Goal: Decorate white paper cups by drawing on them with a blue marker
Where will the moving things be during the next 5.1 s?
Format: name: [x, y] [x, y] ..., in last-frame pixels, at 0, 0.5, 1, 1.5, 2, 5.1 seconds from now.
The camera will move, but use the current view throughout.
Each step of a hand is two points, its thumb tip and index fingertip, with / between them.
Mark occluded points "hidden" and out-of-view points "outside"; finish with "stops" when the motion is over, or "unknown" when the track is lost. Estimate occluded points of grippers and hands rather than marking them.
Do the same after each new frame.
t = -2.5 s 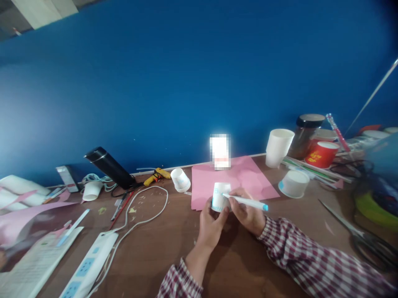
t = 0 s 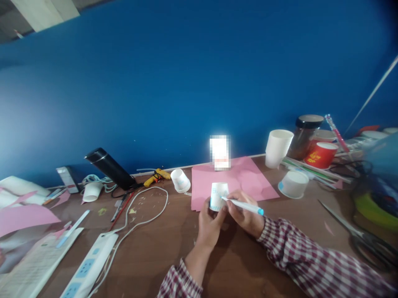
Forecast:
white paper cup with blue markings: [219, 196] [213, 193] [212, 191] [208, 192] [221, 195] hidden
blue marker with white barrel: [244, 204] [241, 200] [235, 204] [235, 206] [244, 196] [223, 225]
left hand: [226, 205]/[221, 197] [216, 202]/[212, 193] [220, 203]/[208, 193] [207, 197]/[208, 194] [219, 202]/[222, 202] [260, 192]/[254, 181]
right hand: [229, 201]/[227, 202] [231, 194]/[228, 186] [226, 199]/[223, 190] [223, 205]/[222, 192] [232, 189]/[230, 185] [214, 212]/[208, 206]

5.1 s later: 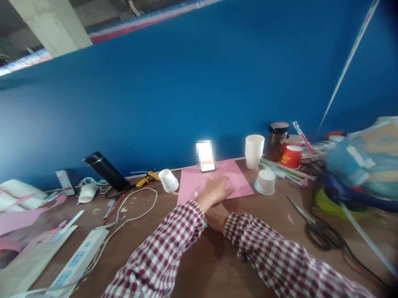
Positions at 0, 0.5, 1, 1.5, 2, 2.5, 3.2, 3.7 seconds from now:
white paper cup with blue markings: [266, 181] [266, 181] [228, 167] [190, 188] [198, 189] [190, 191] [195, 191] [195, 193]
blue marker with white barrel: [203, 219] [203, 217] [204, 215] [214, 196] [211, 201] [210, 207] [211, 201] [214, 199]
left hand: [235, 189]/[232, 180] [273, 182]/[263, 166] [221, 163]/[223, 159] [183, 187]/[184, 183] [191, 193]/[189, 185] [182, 192]/[188, 188] [188, 193]/[192, 189] [190, 195]/[195, 190]

